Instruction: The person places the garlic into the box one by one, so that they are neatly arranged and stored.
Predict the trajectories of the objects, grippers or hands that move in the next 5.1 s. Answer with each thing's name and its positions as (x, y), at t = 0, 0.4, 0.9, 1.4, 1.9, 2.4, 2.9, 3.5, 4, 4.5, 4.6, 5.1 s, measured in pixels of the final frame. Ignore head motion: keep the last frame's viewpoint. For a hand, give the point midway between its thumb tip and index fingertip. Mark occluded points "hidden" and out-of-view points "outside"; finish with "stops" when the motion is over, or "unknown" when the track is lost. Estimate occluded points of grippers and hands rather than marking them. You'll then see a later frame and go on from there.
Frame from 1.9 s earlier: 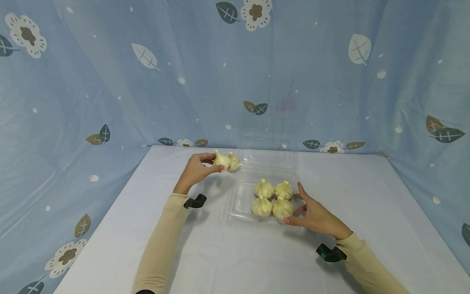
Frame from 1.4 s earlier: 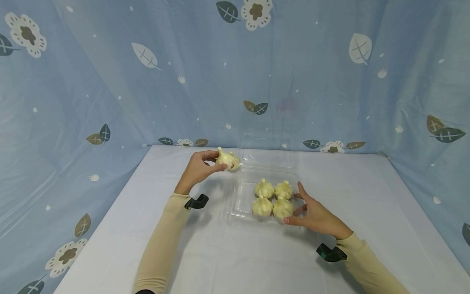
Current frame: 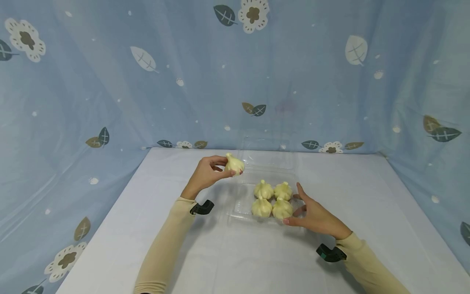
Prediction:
garlic bulb: (234, 166) (236, 168) (240, 169) (244, 175) (246, 178) (246, 181) (246, 184) stops
left hand: (232, 167) (232, 170) (236, 171) (240, 177) (242, 180) (243, 182) (244, 185) (244, 186) (245, 188) (245, 188) (245, 187) (243, 182)

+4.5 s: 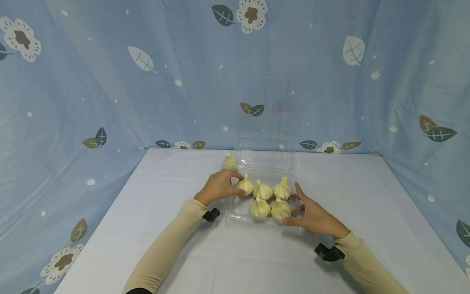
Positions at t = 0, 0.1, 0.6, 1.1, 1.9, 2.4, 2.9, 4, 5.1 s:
left hand: (243, 188) (244, 187) (241, 182) (236, 171) (223, 153) (215, 146) (214, 147) (220, 157) (224, 163)

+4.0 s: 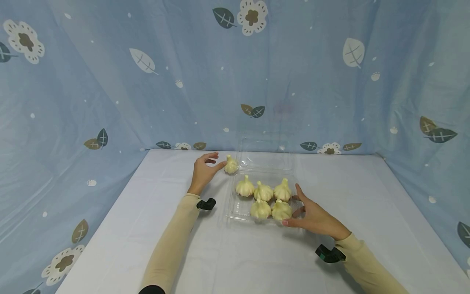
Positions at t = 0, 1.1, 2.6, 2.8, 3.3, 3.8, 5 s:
garlic bulb: (231, 166) (231, 166) (230, 165) (230, 165) (224, 163) (214, 159) (216, 154)
left hand: (220, 158) (225, 164) (228, 166) (227, 165) (220, 162) (211, 158) (212, 154)

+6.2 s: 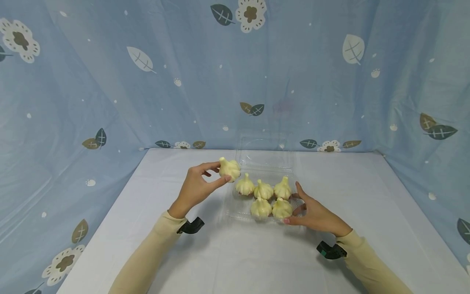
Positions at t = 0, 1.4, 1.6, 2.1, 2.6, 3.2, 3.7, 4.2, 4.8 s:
garlic bulb: (229, 170) (242, 190) (243, 192) (244, 197) (243, 202) (242, 204) stops
left hand: (224, 171) (239, 191) (240, 193) (240, 198) (241, 203) (241, 205) (241, 206) (236, 188) (220, 155)

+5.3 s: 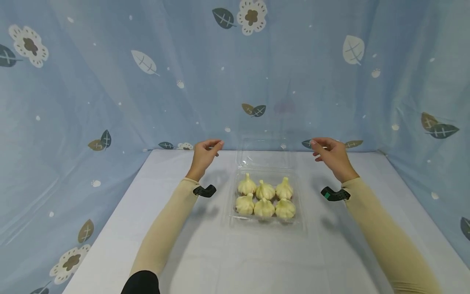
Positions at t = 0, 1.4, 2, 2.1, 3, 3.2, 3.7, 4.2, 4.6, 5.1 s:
left hand: (221, 142) (234, 151) (234, 150) (233, 150) (230, 161) (230, 164) (226, 174) (225, 184) (226, 193) (228, 204)
right hand: (311, 141) (294, 151) (298, 151) (298, 152) (302, 164) (303, 169) (305, 184) (305, 192) (305, 200) (304, 208)

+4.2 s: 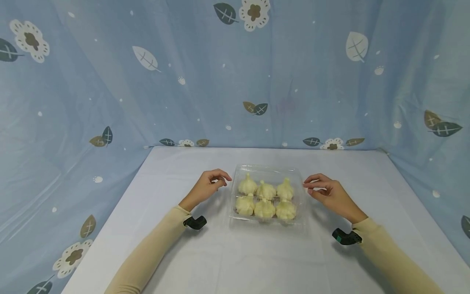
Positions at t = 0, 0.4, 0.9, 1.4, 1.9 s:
left hand: (226, 181) (227, 190) (230, 201) (230, 206) (230, 211)
right hand: (306, 190) (306, 197) (305, 205) (304, 204) (302, 220)

